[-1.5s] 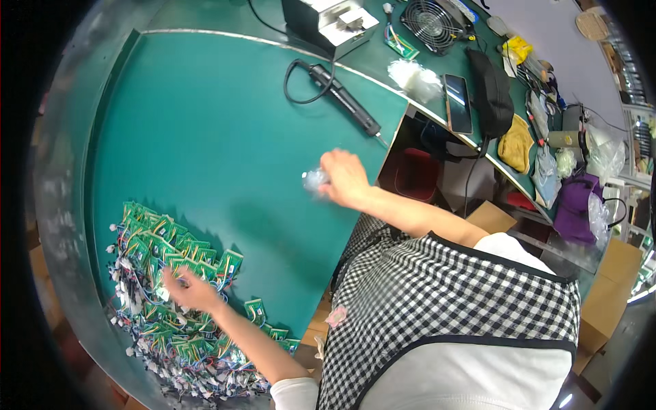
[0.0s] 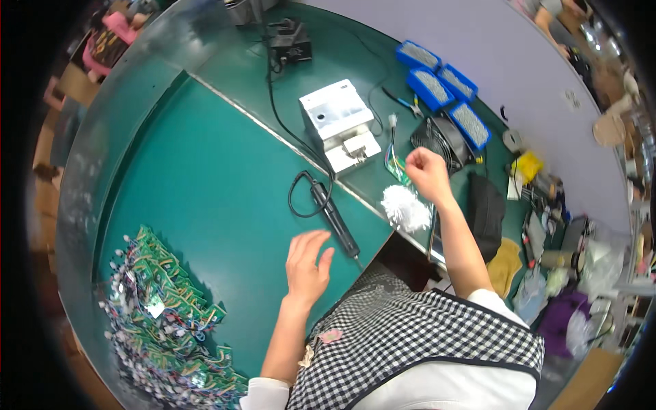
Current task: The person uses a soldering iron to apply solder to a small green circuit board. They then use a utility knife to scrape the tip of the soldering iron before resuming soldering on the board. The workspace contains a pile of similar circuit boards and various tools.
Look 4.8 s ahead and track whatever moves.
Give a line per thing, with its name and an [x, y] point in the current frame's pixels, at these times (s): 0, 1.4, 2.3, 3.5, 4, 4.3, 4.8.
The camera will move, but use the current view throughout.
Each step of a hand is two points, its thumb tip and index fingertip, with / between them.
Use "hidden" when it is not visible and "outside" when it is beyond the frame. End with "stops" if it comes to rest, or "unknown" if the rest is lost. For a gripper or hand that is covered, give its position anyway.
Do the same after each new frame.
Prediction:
black soldering iron: [288, 26] [282, 4] [544, 128] [558, 204] [523, 186] [373, 229] [317, 239]
small green circuit board with wires: [402, 173] [402, 173] [402, 173] [401, 176] [420, 177] [292, 247] [305, 253]
left hand: [331, 250]/[327, 234] [308, 196]/[302, 183] [386, 163]/[386, 153] [392, 170]/[396, 164] [400, 171]/[398, 167] [281, 250]/[279, 249] [306, 265]/[300, 261]
right hand: [409, 169]/[409, 165] [297, 20]/[301, 15] [549, 121]/[546, 123] [579, 199]/[571, 192] [546, 192]/[535, 178] [421, 191]/[409, 176] [370, 205]/[378, 192]

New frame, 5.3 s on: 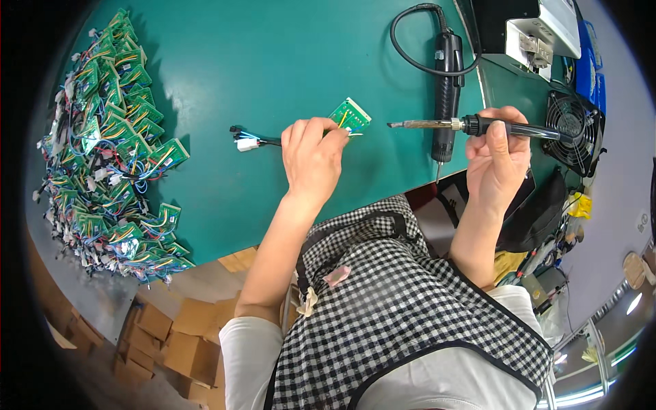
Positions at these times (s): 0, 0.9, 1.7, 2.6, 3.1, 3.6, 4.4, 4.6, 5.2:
black soldering iron: [480, 126] [435, 113] [439, 126] [436, 134] stops
left hand: [345, 140]/[343, 134] [336, 128]/[336, 126] [336, 127]/[334, 127] [338, 127]/[334, 131] stops
right hand: [498, 124]/[506, 111] [436, 104]/[442, 104] [454, 119]/[458, 115] [425, 125]/[443, 127] stops

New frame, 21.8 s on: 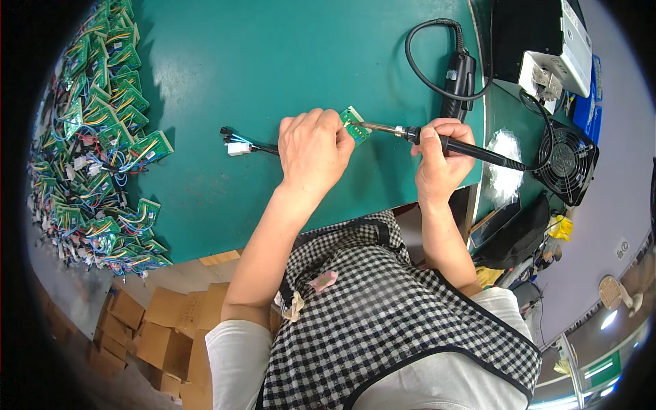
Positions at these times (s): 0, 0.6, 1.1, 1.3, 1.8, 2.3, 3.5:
black soldering iron: hidden [434, 138] [438, 140] [436, 142] [434, 143] [433, 145] [459, 144]
small green circuit board with wires: [350, 128] [350, 127] [350, 127] [350, 127] [351, 127] [351, 128] [331, 127]

